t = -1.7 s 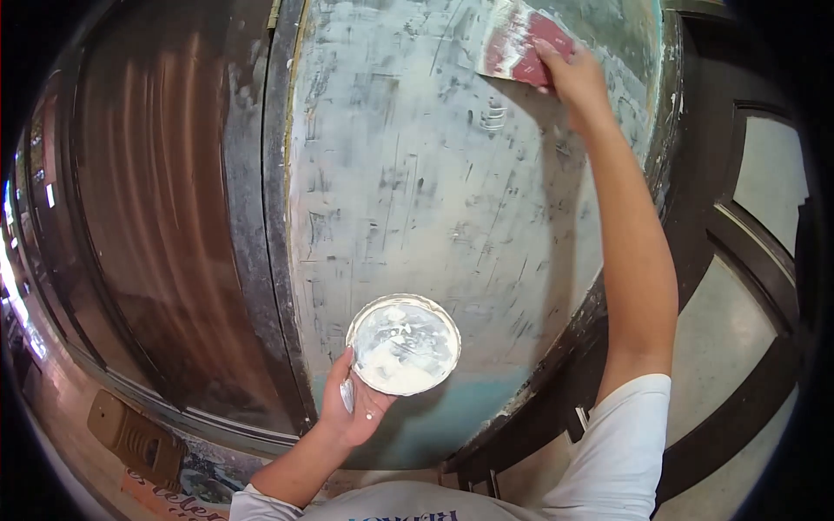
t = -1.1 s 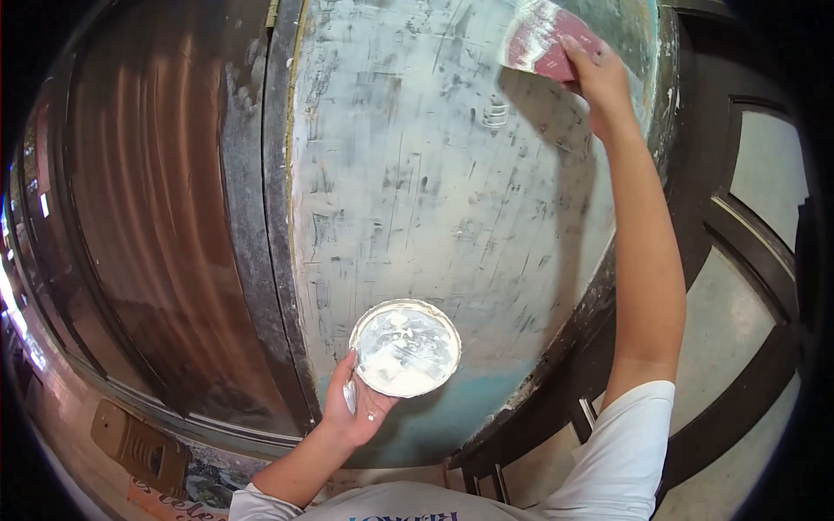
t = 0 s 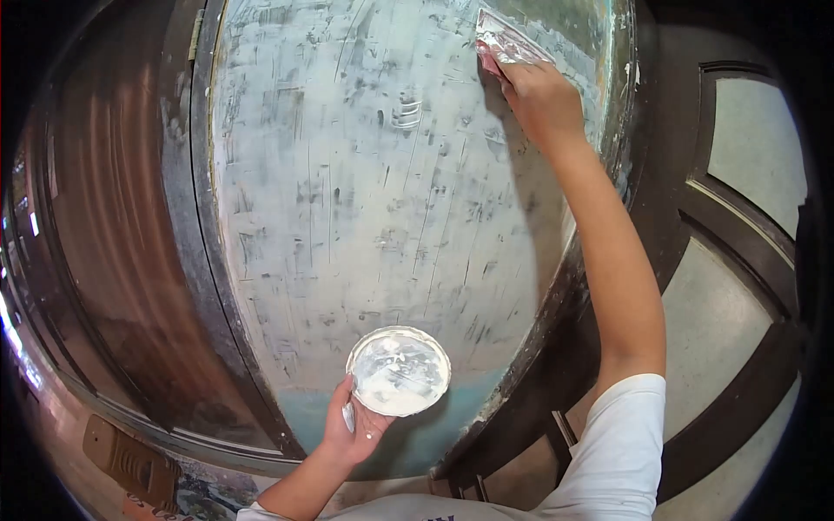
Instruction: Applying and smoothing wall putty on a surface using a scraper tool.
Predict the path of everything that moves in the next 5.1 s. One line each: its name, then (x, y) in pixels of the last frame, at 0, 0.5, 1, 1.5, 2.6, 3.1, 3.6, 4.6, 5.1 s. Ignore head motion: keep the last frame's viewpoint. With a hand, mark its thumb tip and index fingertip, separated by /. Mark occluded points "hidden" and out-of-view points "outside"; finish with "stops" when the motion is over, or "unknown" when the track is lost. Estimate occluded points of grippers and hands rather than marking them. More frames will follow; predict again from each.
red putty scraper: (508, 40) (498, 48) (533, 15) (521, 32) (493, 90) (513, 106) (515, 128) (419, 412) (415, 402)
round white putty container: (399, 371) (398, 368) (391, 376) (384, 385) (392, 392) (387, 394) (419, 393) (344, 428) (335, 425)
right hand: (508, 82)/(509, 77) (507, 90)/(509, 81) (553, 53)/(542, 23) (531, 78)/(528, 69) (491, 127)/(486, 110) (512, 147)/(499, 124) (511, 178)/(501, 149) (421, 435)/(418, 427) (429, 404)/(426, 393)

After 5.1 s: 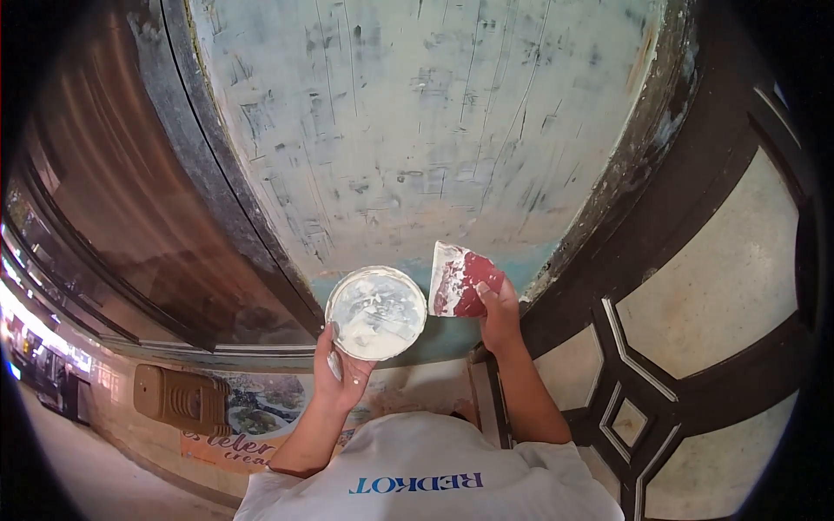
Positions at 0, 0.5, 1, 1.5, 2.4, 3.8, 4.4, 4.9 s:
red putty scraper: (463, 281) (464, 271) (455, 279) (455, 284) (476, 248) (499, 233) (517, 189) (532, 148)
round white putty container: (375, 313) (379, 307) (375, 305) (371, 302) (381, 302) hidden (382, 286) (417, 281)
right hand: (479, 283)/(475, 270) (483, 282)/(478, 266) (470, 293)/(464, 279) (461, 298)/(454, 280) (496, 262)/(492, 246) (523, 236)/(517, 226) outside (533, 174)/(527, 151)

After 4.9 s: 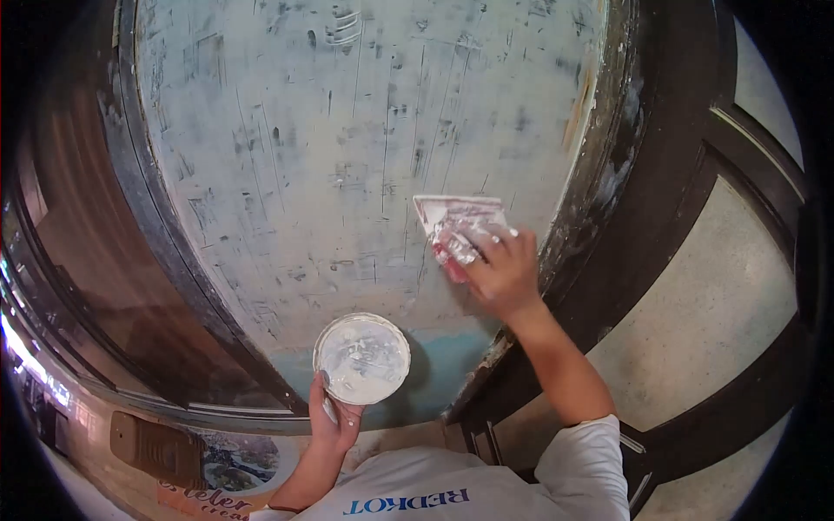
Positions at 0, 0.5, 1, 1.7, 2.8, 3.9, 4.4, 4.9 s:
red putty scraper: (459, 227) (456, 231) (478, 177) (476, 247) (494, 197) (442, 329) (431, 328) (438, 280)
round white putty container: (361, 358) (357, 367) (362, 370) (362, 383) (389, 397) (355, 405) stops
left hand: (317, 373)/(339, 355) (315, 383)/(336, 365) (319, 385)/(339, 367) (321, 399)/(341, 380) (350, 414)/(367, 396) (316, 415)/(337, 400) (318, 404)/(342, 394) (311, 402)/(335, 395)
right hand: (462, 253)/(451, 232) (447, 265)/(437, 250) (463, 239)/(461, 220) (470, 286)/(463, 274) (493, 251)/(482, 234) (442, 350)/(438, 346) (428, 353)/(423, 344) (418, 298)/(433, 273)

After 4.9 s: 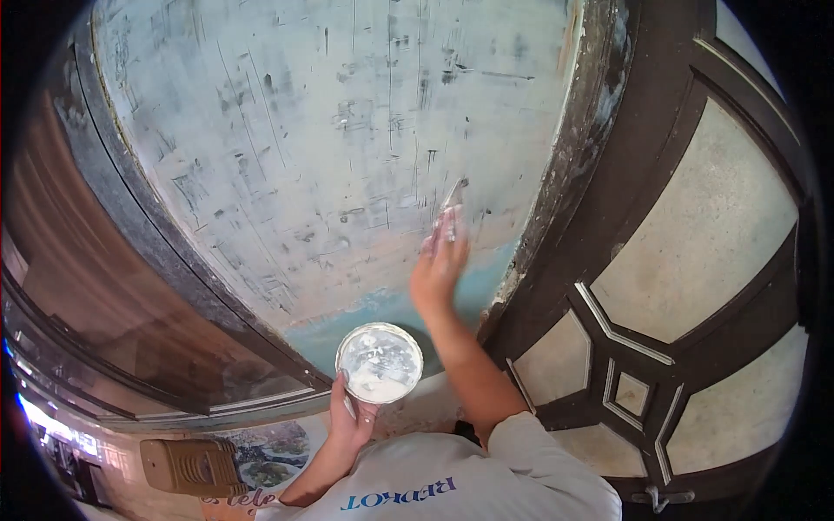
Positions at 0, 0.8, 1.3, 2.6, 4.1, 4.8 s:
red putty scraper: (447, 219) (415, 237) (474, 216) (487, 185) (516, 20) (471, 253)
round white putty container: (379, 363) (365, 371) (368, 369) (401, 360) (424, 345) (431, 348)
left hand: (338, 374)/(359, 361) (327, 381)/(347, 369) (332, 380)/(352, 367) (364, 371)/(381, 360) (388, 359)/(406, 345) (394, 361)/(411, 347)
right hand: (429, 241)/(441, 213) (428, 252)/(430, 238) (458, 238)/(466, 224) (491, 209)/(486, 198) (520, 64)/(506, 29) (479, 282)/(467, 268)

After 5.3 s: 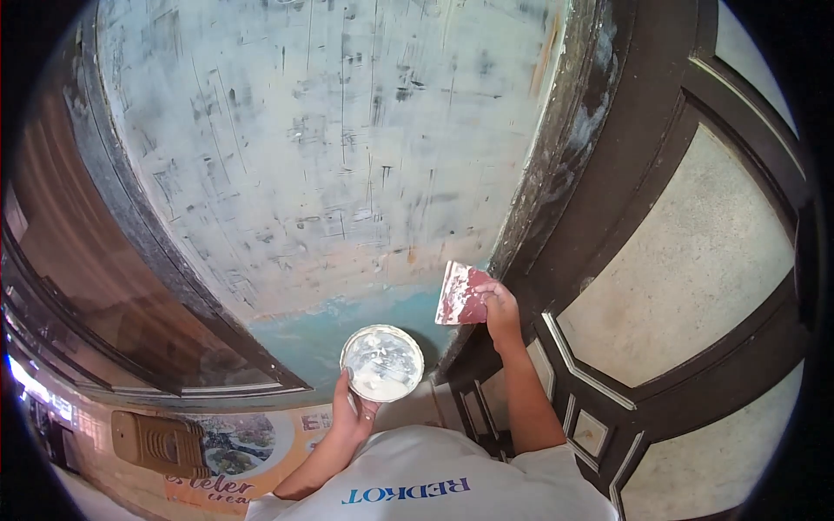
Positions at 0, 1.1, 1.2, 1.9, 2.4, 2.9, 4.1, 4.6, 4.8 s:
red putty scraper: (463, 294) (441, 230) (443, 222) (459, 244) outside (451, 142) (452, 274) stops
round white putty container: hidden (377, 370) (377, 371) (374, 372) (376, 361) (373, 354) (354, 326) (360, 322) (359, 321)
right hand: (485, 296)/(478, 289) (453, 223)/(467, 209) (455, 214)/(469, 200) (472, 237)/(485, 225) outside (496, 130)/(502, 111) (480, 290)/(487, 268) (480, 293)/(491, 277) (475, 296)/(483, 279)

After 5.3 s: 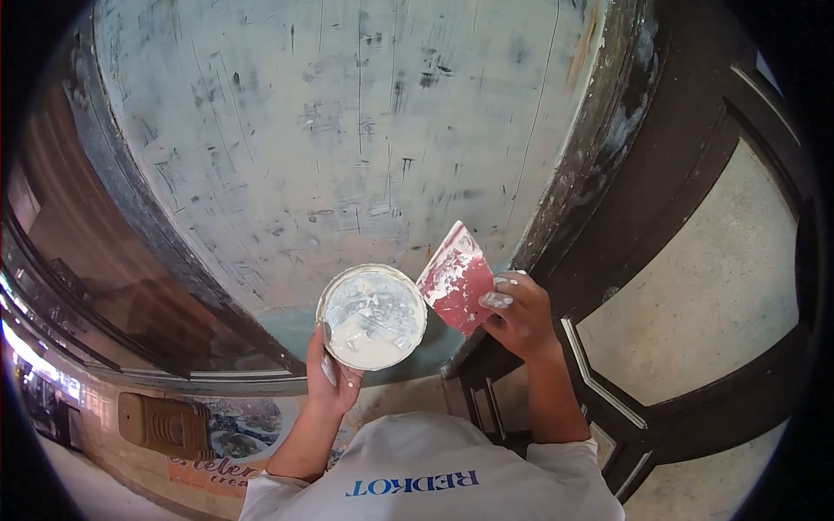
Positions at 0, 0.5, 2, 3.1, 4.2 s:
red putty scraper: (456, 279) (432, 307) (463, 310) outside (575, 50)
round white putty container: (371, 317) (370, 325) (351, 317) (355, 319) (346, 336)
left hand: (317, 325)/(343, 309) (319, 330)/(344, 317) (301, 327)/(326, 310) (306, 330)/(331, 312) (299, 346)/(324, 328)
right hand: (479, 312)/(484, 298) (459, 335)/(458, 329) (494, 313)/(493, 306) outside (601, 69)/(601, 85)

